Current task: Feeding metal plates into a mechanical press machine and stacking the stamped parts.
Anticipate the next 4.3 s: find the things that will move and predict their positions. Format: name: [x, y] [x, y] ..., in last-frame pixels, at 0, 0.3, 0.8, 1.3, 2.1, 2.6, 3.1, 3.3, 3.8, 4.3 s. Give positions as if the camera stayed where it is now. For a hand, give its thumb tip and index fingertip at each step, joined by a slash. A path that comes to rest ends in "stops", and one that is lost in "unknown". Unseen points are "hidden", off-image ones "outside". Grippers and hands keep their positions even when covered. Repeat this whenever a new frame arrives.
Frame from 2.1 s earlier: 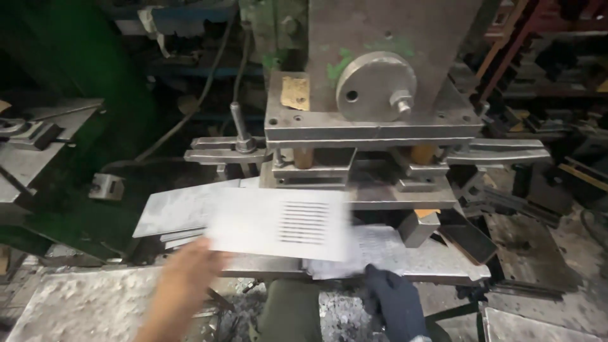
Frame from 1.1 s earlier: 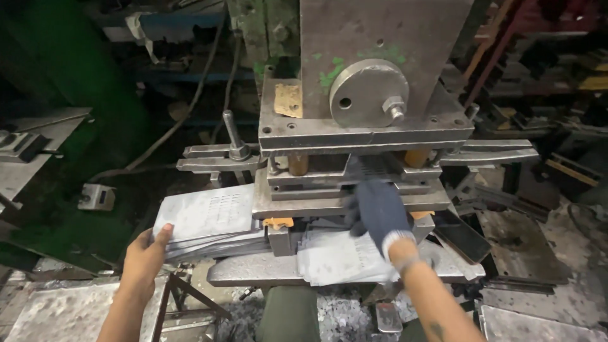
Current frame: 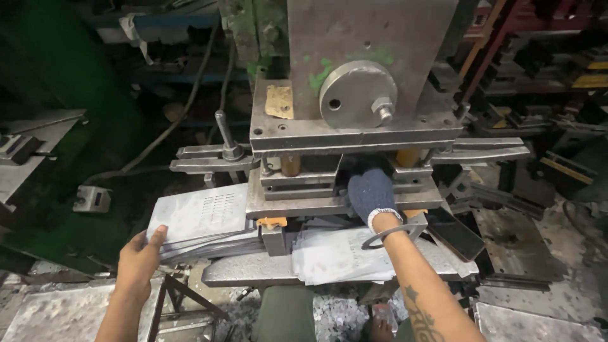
slotted metal plate: [361, 167] [359, 172] [352, 208] [345, 254] [343, 254] [343, 254] [343, 254] [343, 254] [343, 254] hidden
slotted metal plate: [199, 215] [199, 215] [199, 210] [163, 219] [356, 177] [367, 165] [363, 167] [361, 166] [361, 172] [350, 249]
slotted metal plate: hidden hidden hidden [205, 214] [205, 214] [205, 214] [205, 214] [205, 214] [205, 214] [178, 225]
left hand: [163, 228]/[158, 230] [162, 228]/[156, 230] [149, 232]/[151, 234] [101, 245]/[108, 245] [293, 211]/[307, 208] [127, 234]/[126, 229] [149, 232]/[151, 233] [142, 232]/[148, 237] [139, 235]/[147, 240] [100, 259]/[112, 257]
right hand: [357, 185]/[361, 188] [359, 175]/[355, 183] [365, 230]/[359, 238] [369, 269]/[361, 291] [356, 199]/[351, 204] [361, 176]/[363, 185] [358, 178]/[360, 188] [356, 180]/[359, 188] [350, 182]/[350, 182] [375, 267]/[366, 277]

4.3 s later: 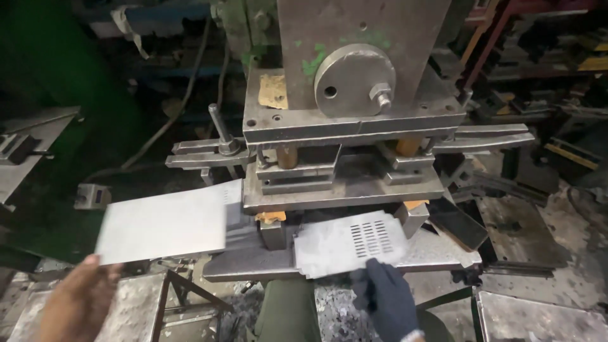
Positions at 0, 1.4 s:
slotted metal plate: [163, 225] [365, 158]
left hand: [97, 259]/[110, 257] [150, 231]/[151, 231]
right hand: [374, 262]/[365, 272] [362, 168]/[365, 174]

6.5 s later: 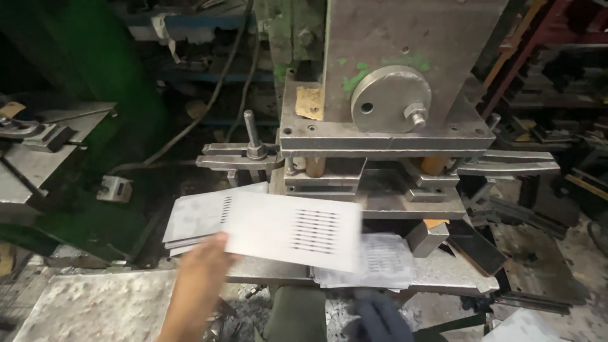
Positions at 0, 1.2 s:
slotted metal plate: [293, 231] [388, 171]
left hand: [223, 234]/[232, 240] [175, 221]/[171, 226]
right hand: [366, 308]/[360, 292] [389, 185]/[373, 197]

